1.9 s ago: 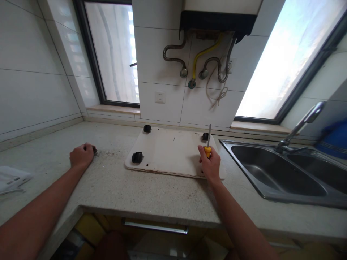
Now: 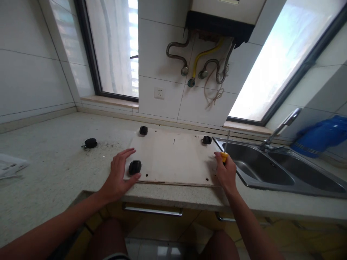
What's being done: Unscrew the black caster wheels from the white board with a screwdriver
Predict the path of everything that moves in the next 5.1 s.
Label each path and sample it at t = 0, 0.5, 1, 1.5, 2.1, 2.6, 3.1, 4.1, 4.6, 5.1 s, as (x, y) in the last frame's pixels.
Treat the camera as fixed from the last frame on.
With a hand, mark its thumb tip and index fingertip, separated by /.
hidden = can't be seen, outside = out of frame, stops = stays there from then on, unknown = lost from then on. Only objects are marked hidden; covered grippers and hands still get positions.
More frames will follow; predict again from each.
yellow and black screwdriver: (224, 155) (151, 123) (160, 130) (150, 135) (148, 136) (149, 136) (147, 139) (143, 139) (144, 135) (146, 137)
white board: (172, 157) (163, 162) stops
left hand: (140, 170)/(134, 154) (135, 168)/(134, 158) (132, 169)/(134, 159) stops
right hand: (217, 151)/(216, 159) (152, 130)/(156, 122) (151, 130)/(157, 124) (141, 132)/(147, 131) (141, 133)/(146, 133) (141, 133)/(146, 133) (138, 137)/(142, 139) (137, 145)/(136, 129) (144, 133)/(137, 126) (142, 134)/(136, 125)

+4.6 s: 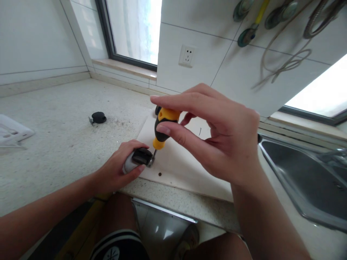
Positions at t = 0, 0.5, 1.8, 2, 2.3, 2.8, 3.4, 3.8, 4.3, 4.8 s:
yellow and black screwdriver: (164, 128) (168, 131) (170, 129) (174, 127) (175, 129) (178, 127) (179, 127) (179, 131) stops
right hand: (166, 124)/(150, 104) (161, 126)/(149, 102) (165, 120)/(156, 106) (162, 120)/(164, 107) (165, 119)/(166, 112) (169, 114)/(167, 106) (170, 118)/(167, 88) (176, 120)/(170, 100) (175, 118)/(171, 99) (170, 112)/(173, 99)

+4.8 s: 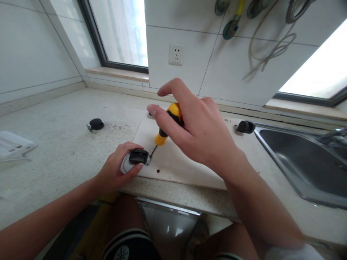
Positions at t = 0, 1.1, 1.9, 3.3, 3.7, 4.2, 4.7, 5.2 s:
yellow and black screwdriver: (167, 126) (169, 125) (168, 122) (172, 120) (193, 101) (195, 94) (202, 92) (165, 123)
small metal screw: hidden (151, 157) (151, 156) (151, 157) (148, 143) (138, 135) hidden hidden
left hand: (141, 161)/(141, 151) (141, 162)/(142, 151) (141, 162)/(141, 151) (141, 162)/(141, 151) (132, 145)/(142, 136) (130, 137)/(131, 135) (114, 131)/(115, 126) (140, 162)/(141, 145)
right hand: (154, 109)/(158, 97) (160, 102)/(170, 116) (162, 106)/(168, 106) (175, 110)/(170, 97) (210, 81)/(208, 68) (223, 65)/(219, 50) (225, 54)/(222, 50) (166, 111)/(160, 112)

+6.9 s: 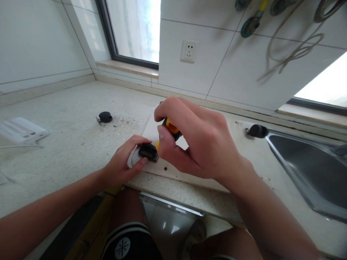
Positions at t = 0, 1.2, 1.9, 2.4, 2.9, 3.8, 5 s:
yellow and black screwdriver: (169, 130) (160, 141) (153, 138) (152, 134) (153, 138) (166, 130) (168, 144)
right hand: (166, 125)/(157, 131) (143, 145)/(137, 137) (143, 147)/(132, 103) (149, 133)/(127, 120) (140, 147)/(130, 124) (146, 132)/(158, 122) (153, 146)/(151, 137)

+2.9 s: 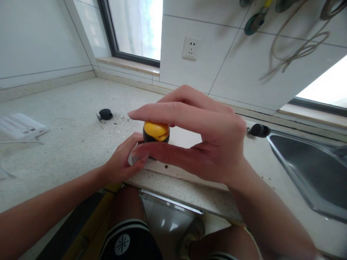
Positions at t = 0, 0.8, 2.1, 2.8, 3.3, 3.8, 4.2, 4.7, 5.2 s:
yellow and black screwdriver: (156, 134) (169, 127) (172, 141) (171, 134) (172, 132) (176, 139) (178, 132) (170, 128) (171, 134)
black caster wheel: (150, 155) (149, 150) hidden (149, 150) (149, 149) (147, 146) (149, 150) stops
right hand: (143, 143)/(134, 119) (149, 127)/(161, 119) (156, 142)/(154, 133) (164, 137)/(155, 122) (170, 129)/(149, 118) (150, 145)/(158, 127) (156, 124)/(162, 115) (169, 119)/(145, 110) (175, 149)/(139, 97)

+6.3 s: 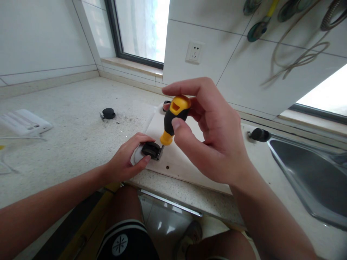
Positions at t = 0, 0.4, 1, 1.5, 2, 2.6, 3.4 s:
yellow and black screwdriver: (173, 120) (172, 122) (175, 125) (177, 128) (168, 122) (175, 124) (178, 126)
right hand: (180, 119)/(156, 92) (183, 120)/(152, 89) (170, 124)/(151, 100) (182, 137)/(163, 109) (160, 129)/(151, 89) (181, 127)/(158, 96) (168, 132)/(168, 115)

